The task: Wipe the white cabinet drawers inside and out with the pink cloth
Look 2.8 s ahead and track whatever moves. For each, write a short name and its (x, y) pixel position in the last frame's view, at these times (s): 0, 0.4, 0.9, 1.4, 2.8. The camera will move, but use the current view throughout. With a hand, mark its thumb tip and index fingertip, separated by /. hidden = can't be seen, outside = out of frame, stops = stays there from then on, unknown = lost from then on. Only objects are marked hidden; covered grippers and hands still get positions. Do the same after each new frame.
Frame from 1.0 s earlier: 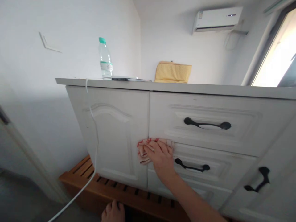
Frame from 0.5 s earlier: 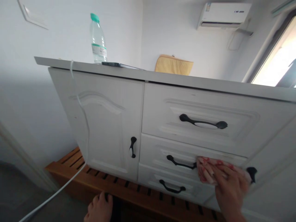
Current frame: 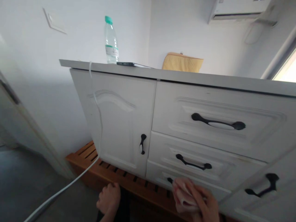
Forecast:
pink patterned cloth: (188, 155) (158, 142) (149, 155) (206, 182) hidden

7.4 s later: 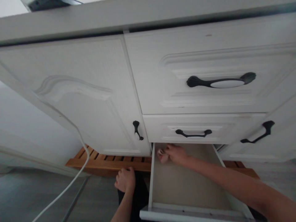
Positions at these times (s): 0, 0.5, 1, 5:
pink patterned cloth: (163, 155) (172, 193) (176, 149) (146, 219)
right hand: (167, 164)/(164, 163) (179, 189)/(176, 189) (178, 146)/(175, 147) (154, 215)/(147, 219)

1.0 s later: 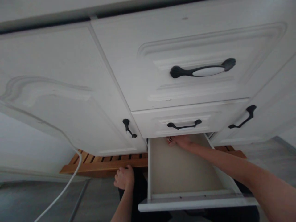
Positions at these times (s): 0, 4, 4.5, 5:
pink patterned cloth: (171, 141) (143, 211) (181, 202) (215, 194)
right hand: (172, 138)/(169, 140) (151, 206)/(145, 211) unknown

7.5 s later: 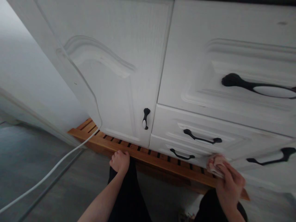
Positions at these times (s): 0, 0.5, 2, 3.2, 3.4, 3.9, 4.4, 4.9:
pink patterned cloth: (170, 145) (156, 143) (167, 158) (162, 155) (189, 163) (208, 172) (196, 165) (194, 172)
left hand: (124, 152)/(121, 154) (123, 152)/(121, 154) (124, 152)/(121, 154) (124, 151)/(121, 154) (125, 151)/(121, 154) (125, 151)/(122, 155) (125, 150)/(120, 155) (137, 161)/(136, 154)

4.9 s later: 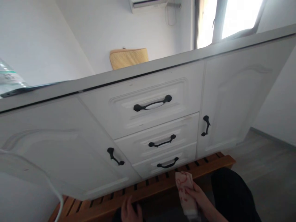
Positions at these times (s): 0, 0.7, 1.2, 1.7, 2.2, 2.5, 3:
pink patterned cloth: (183, 172) (179, 191) (172, 193) (177, 194) (167, 187) (173, 187) (181, 191)
left hand: (136, 204)/(133, 196) (185, 207)/(173, 181) (182, 203)/(170, 178) (174, 197)/(169, 185) (163, 189)/(161, 179) (174, 192)/(167, 176) (186, 206)/(173, 180)

